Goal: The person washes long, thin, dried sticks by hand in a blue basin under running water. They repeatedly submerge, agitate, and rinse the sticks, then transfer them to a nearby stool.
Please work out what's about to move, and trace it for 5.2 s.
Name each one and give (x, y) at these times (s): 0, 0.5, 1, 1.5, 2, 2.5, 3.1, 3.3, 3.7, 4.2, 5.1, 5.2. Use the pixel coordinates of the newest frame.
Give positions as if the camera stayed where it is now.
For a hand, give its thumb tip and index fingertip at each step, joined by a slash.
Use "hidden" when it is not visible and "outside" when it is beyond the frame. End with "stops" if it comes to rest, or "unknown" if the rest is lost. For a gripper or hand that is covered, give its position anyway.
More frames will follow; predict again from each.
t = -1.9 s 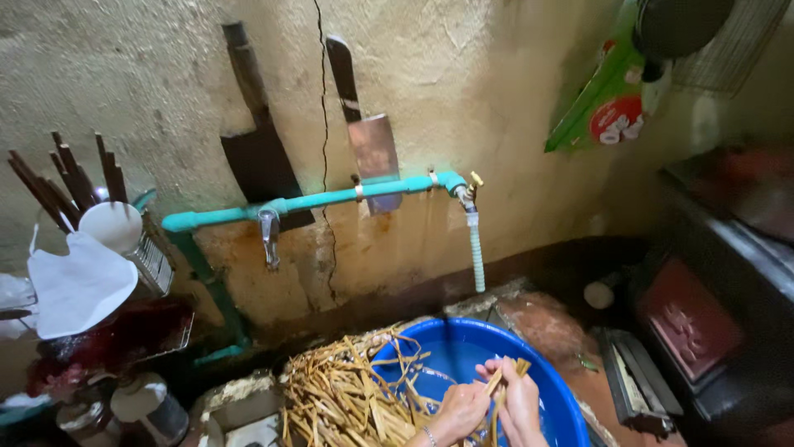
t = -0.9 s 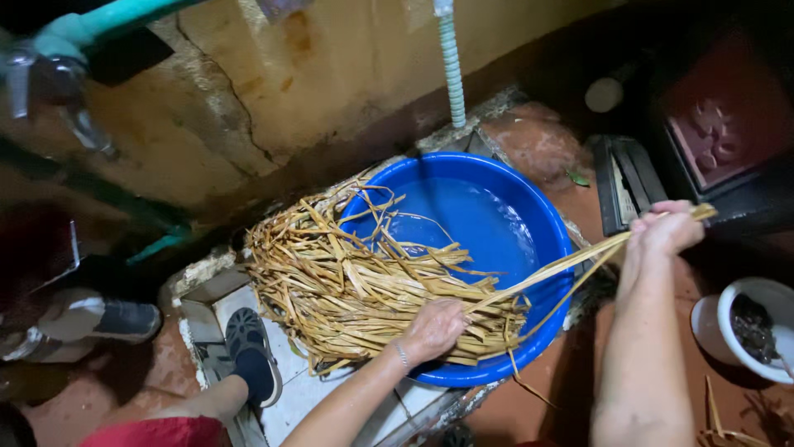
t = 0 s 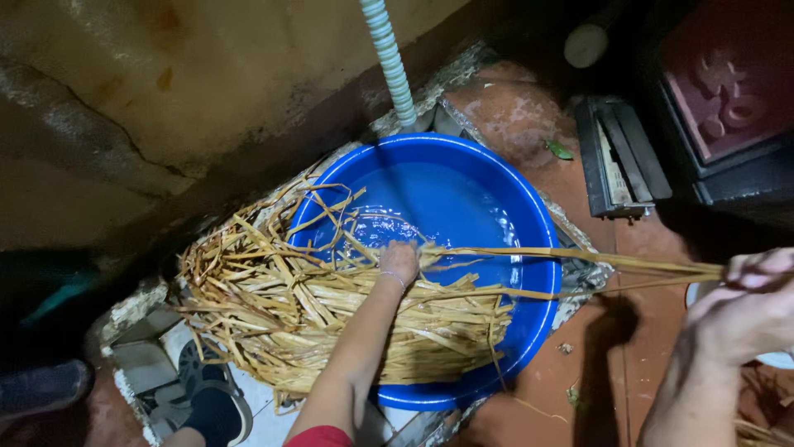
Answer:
small bundle of dried sticks: (608, 262) (622, 276) (491, 248) (523, 259) (590, 278) (613, 231) (533, 272) (528, 270) (517, 244) (501, 270) (543, 228) (548, 229)
large pile of dried sticks: (335, 313) (335, 313) (335, 313) (335, 313) (335, 313) (332, 320) (354, 284) (349, 268) (344, 272) (300, 354) stops
left hand: (420, 252)/(415, 250) (412, 229)/(414, 226) (464, 241)/(466, 246) (497, 286)/(489, 294) (456, 345)/(451, 347) (390, 345)/(387, 308) (369, 308)/(395, 284) (375, 276)/(396, 258) (397, 315)/(404, 267) (468, 247)/(470, 248) (494, 299)/(495, 304) (493, 313)/(494, 319)
right hand: (782, 261)/(757, 274) (674, 232)/(696, 234) (477, 237)/(471, 227) (563, 208)/(557, 212) (703, 218)/(693, 218) outside/(793, 219) (462, 292)/(455, 270) (463, 277)/(453, 265) (477, 250)/(479, 249) (479, 235)/(472, 224) (644, 110)/(627, 125) (655, 117)/(647, 130)

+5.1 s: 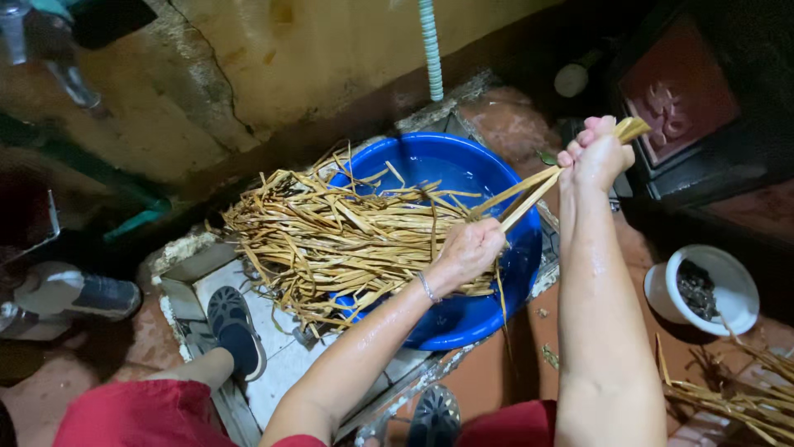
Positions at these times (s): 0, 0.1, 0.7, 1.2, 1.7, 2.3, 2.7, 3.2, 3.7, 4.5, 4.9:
small bundle of dried sticks: (533, 189) (537, 192) (594, 222) (599, 197) (534, 211) (478, 201) (500, 172) (549, 206) (620, 231) (514, 202) (496, 200)
left hand: (497, 231)/(497, 241) (496, 243)/(495, 253) (456, 321)/(452, 323) (417, 274)/(418, 269) (429, 221)/(426, 220) (455, 163)/(460, 179) (477, 197)/(483, 214) (452, 300)/(448, 308) (399, 309)/(408, 297) (439, 218)/(436, 221) (472, 155)/(480, 167)
right hand: (603, 114)/(592, 124) (611, 122)/(606, 131) (719, 164)/(710, 172) (673, 123)/(657, 132) (502, 161)/(502, 172) (459, 144)/(447, 155) (520, 112)/(513, 119) (634, 149)/(633, 152) (751, 146)/(738, 158) (497, 144)/(488, 149) (474, 135)/(460, 140)

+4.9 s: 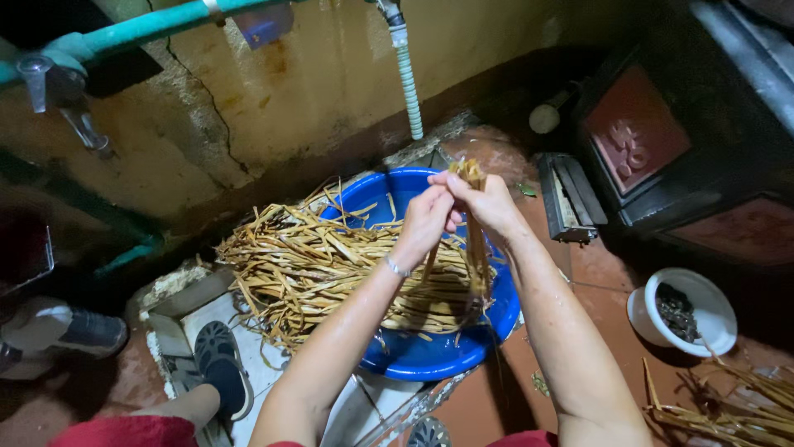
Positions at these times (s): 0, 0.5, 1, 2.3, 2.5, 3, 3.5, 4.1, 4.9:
small bundle of dried sticks: (475, 236) (490, 215) (541, 234) (564, 245) (521, 245) (476, 241) (484, 212) (527, 238) (584, 269)
left hand: (451, 194)/(459, 204) (471, 231)/(475, 244) (462, 302)/(453, 310) (401, 288)/(399, 289) (418, 255)/(418, 257) (446, 204)/(452, 209) (456, 240)/(460, 259) (453, 310)/(453, 322) (396, 361)/(402, 357)
right hand: (451, 176)/(438, 181) (526, 148)/(519, 156) (624, 172)/(622, 177) (561, 176)/(565, 177) (496, 190)/(496, 190) (446, 187)/(442, 190) (509, 153)/(503, 163) (599, 176)/(599, 179) (715, 191)/(701, 203)

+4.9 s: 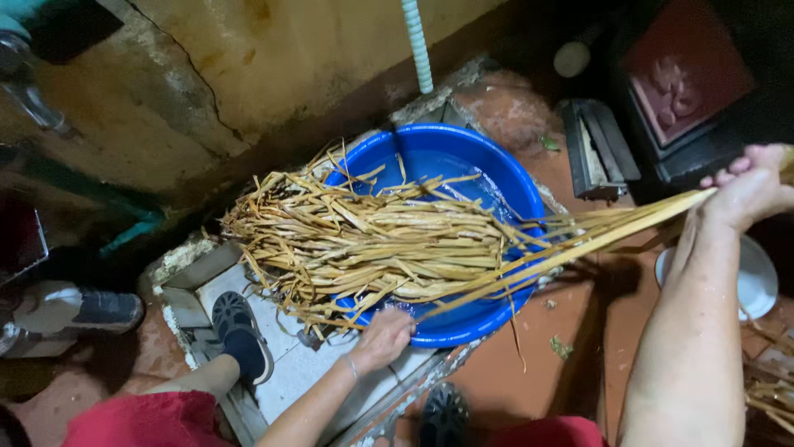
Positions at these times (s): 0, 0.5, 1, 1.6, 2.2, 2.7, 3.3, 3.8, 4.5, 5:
small bundle of dried sticks: (608, 228) (605, 195) (523, 218) (492, 197) (497, 175) (566, 186) (610, 213) (637, 219) (536, 225) (485, 206)
left hand: (406, 326)/(412, 321) (423, 279)/(421, 276) (406, 193)/(419, 187) (442, 212)/(451, 204) (468, 185)/(473, 194) (476, 261)/(475, 267) (434, 325)/(431, 328) (406, 289)/(411, 275) (405, 209)/(405, 213) (441, 235)/(444, 229)
right hand: (772, 139)/(753, 153) (696, 100)/(679, 113) (487, 151)/(482, 162) (484, 121)/(484, 121) (523, 103)/(519, 109) (655, 112)/(657, 119) (756, 148)/(757, 159) (775, 129)/(775, 138) (496, 171)/(495, 174) (480, 131)/(470, 124)

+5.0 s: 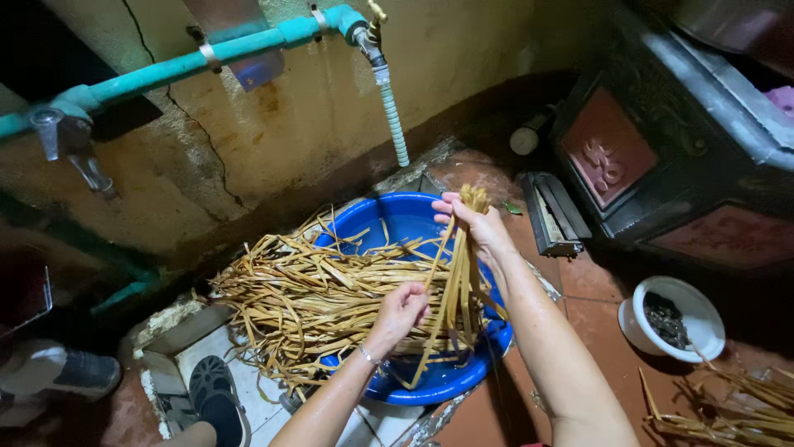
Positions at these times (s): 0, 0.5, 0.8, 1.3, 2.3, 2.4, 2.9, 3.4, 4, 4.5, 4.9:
small bundle of dried sticks: (463, 267) (445, 270) (469, 256) (545, 256) (523, 267) (498, 276) (465, 260) (467, 237) (518, 250) (554, 269) (582, 280)
left hand: (426, 295)/(428, 290) (430, 233)/(435, 245) (445, 265)/(447, 277) (420, 344)/(418, 349) (405, 298)/(404, 303) (406, 287)/(411, 292) (430, 237)/(437, 240) (453, 224)/(459, 247) (459, 310)/(465, 328) (450, 355)/(452, 367) (425, 386)/(424, 397)
right hand: (452, 204)/(444, 200) (433, 215)/(426, 219) (488, 187)/(482, 195) (627, 183)/(612, 194) (494, 207)/(495, 209) (468, 212)/(465, 216) (434, 212)/(427, 207) (478, 176)/(469, 185) (573, 190)/(570, 195) (632, 215)/(634, 218) (684, 233)/(682, 234)

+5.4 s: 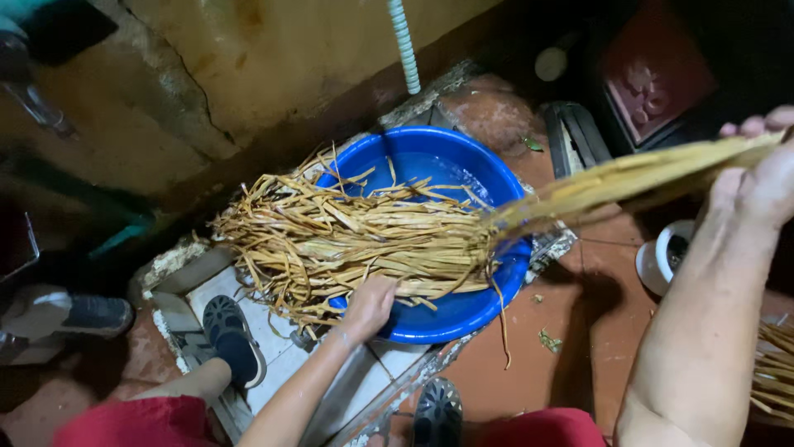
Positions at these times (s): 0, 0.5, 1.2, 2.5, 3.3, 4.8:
small bundle of dried sticks: (620, 180) (469, 168) (447, 206) (583, 215) (659, 390) outside
large pile of dried sticks: (354, 245) (354, 245) (350, 247) (379, 240) stops
left hand: (392, 287)/(393, 287) (393, 268)/(388, 209) (389, 279)/(391, 243) (513, 259)/(512, 229) (438, 265)/(440, 250) (398, 297)/(395, 291)
right hand: outside/(788, 124) (485, 185)/(475, 176) (440, 263)/(425, 248) (646, 173)/(615, 183) (791, 410)/(774, 401) (659, 406)/(664, 398)

